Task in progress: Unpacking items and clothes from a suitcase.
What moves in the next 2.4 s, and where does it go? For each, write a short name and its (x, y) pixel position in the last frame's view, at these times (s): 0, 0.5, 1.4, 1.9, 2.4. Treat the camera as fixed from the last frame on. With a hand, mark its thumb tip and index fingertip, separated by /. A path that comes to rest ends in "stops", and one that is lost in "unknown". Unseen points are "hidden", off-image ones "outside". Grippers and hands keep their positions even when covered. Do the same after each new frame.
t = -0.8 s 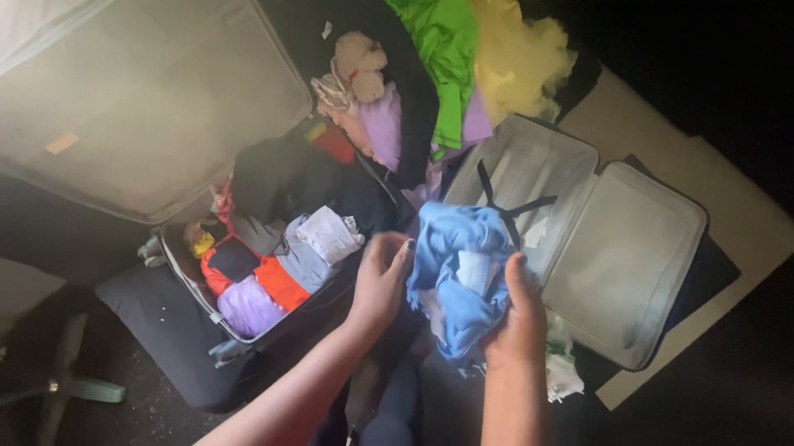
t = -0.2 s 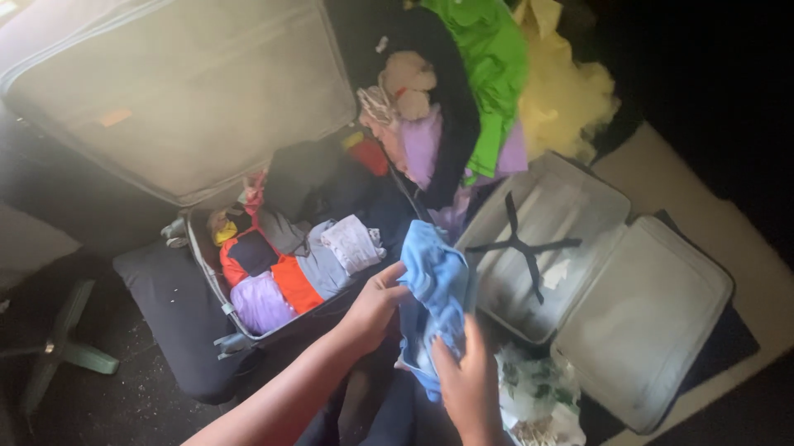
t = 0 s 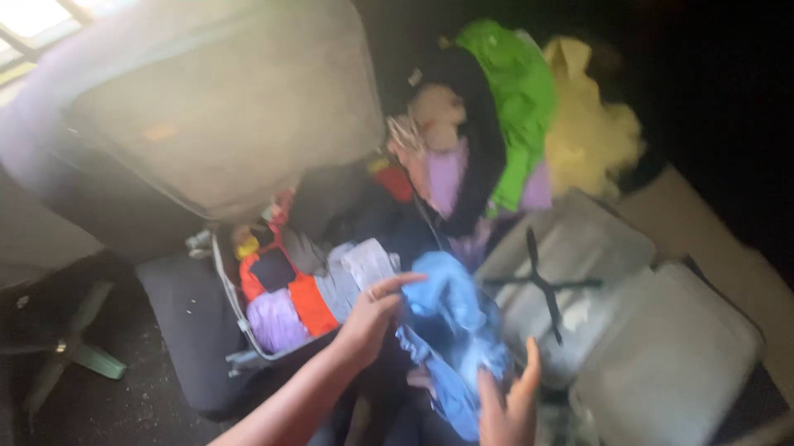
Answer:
blue denim garment: (452, 337) (420, 303) (507, 28) (490, 69) (490, 69)
left hand: (401, 308)/(422, 280) (372, 303)/(395, 256) (294, 264)/(309, 243) (330, 245)/(328, 231) (342, 284)/(341, 284)
right hand: (484, 369)/(525, 338) (452, 281)/(463, 253) (451, 88)/(486, 59) (364, 249)/(375, 231) (350, 248)/(357, 230)

